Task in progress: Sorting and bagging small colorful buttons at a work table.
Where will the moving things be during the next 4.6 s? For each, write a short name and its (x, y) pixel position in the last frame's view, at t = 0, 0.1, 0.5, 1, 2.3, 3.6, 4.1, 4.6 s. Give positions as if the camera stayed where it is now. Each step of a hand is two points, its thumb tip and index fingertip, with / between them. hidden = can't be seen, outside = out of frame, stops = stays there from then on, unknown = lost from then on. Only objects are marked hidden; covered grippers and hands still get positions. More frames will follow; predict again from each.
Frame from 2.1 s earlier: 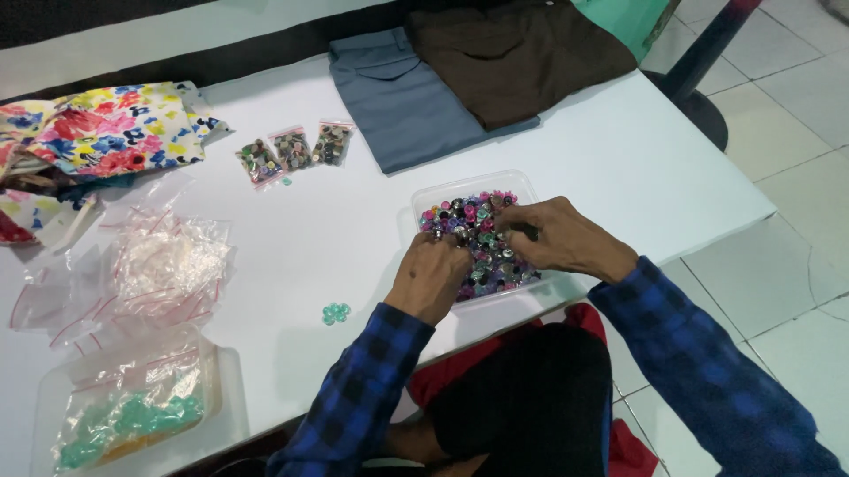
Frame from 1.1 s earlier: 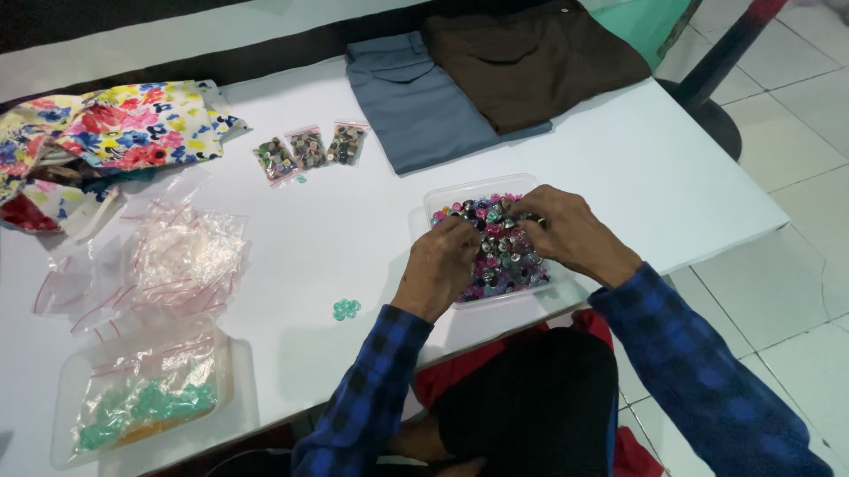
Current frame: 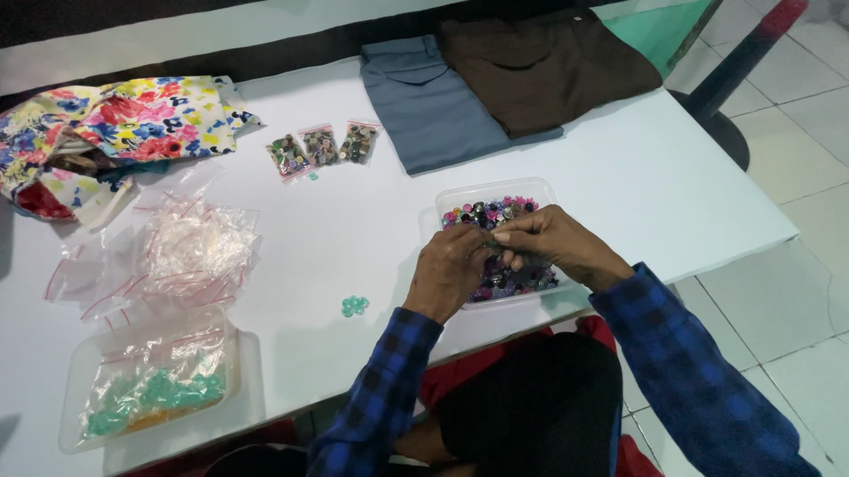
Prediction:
small teal button: hidden hidden (497, 230) hidden (349, 327) hidden hidden hidden
left hand: (492, 249)/(497, 237) (494, 249)/(498, 236) (490, 244)/(493, 235) (391, 322)/(389, 315) (336, 331)/(329, 318) (266, 307)/(257, 288) (267, 313)/(234, 289) (266, 304)/(245, 285)
right hand: (495, 239)/(485, 233) (496, 237)/(486, 237) (504, 229)/(494, 232) (391, 321)/(383, 310) (351, 331)/(346, 300) (256, 287)/(253, 279) (196, 263)/(193, 254) (221, 238)/(215, 235)

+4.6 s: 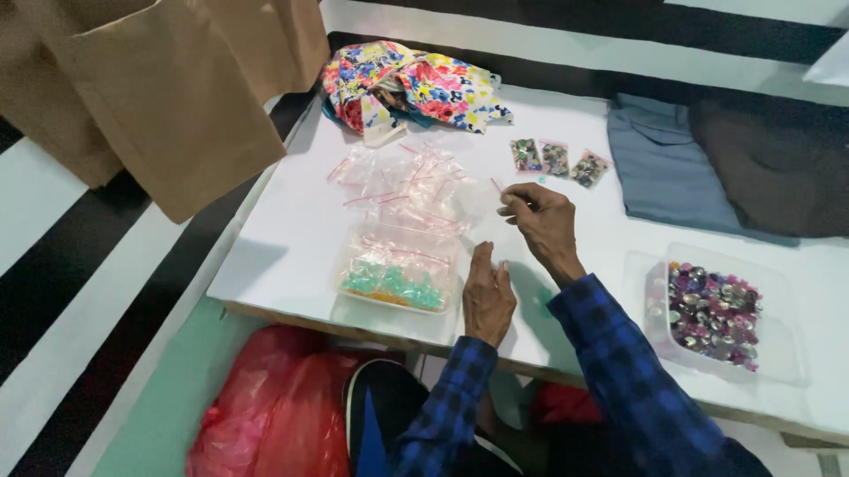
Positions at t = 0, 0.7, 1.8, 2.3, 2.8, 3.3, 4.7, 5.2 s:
small clear zip bag with red seal: (476, 201) (579, 258) (594, 291) (602, 335) (601, 359) (582, 359) (545, 322) (531, 296)
left hand: (502, 264)/(490, 242) (579, 274)/(555, 254) (587, 285)/(596, 271) (591, 343)/(593, 343) (575, 380)/(598, 365) (577, 367)/(573, 363) (543, 326)/(538, 327) (518, 301)/(520, 296)
right hand: (505, 199)/(502, 195) (605, 270)/(608, 267) (611, 303)/(601, 304) (626, 366)/(609, 347) (625, 375)/(606, 362) (609, 379)/(599, 376) (578, 334)/(562, 314) (566, 316)/(563, 300)

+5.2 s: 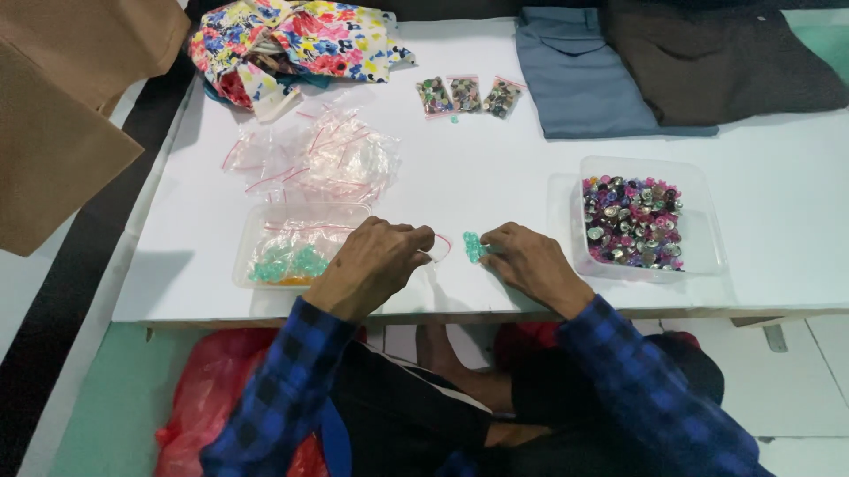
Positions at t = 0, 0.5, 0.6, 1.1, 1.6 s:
small translucent teal button: hidden (489, 251) (490, 248) (460, 231) (431, 248)
left hand: (424, 258)/(426, 252) (432, 249)/(430, 245) (433, 250)/(430, 244) (447, 245)/(438, 239) (432, 239)/(421, 236)
right hand: (486, 260)/(482, 244) (491, 254)/(489, 241) (493, 251)/(492, 238) (463, 235)/(455, 217) (487, 231)/(476, 219)

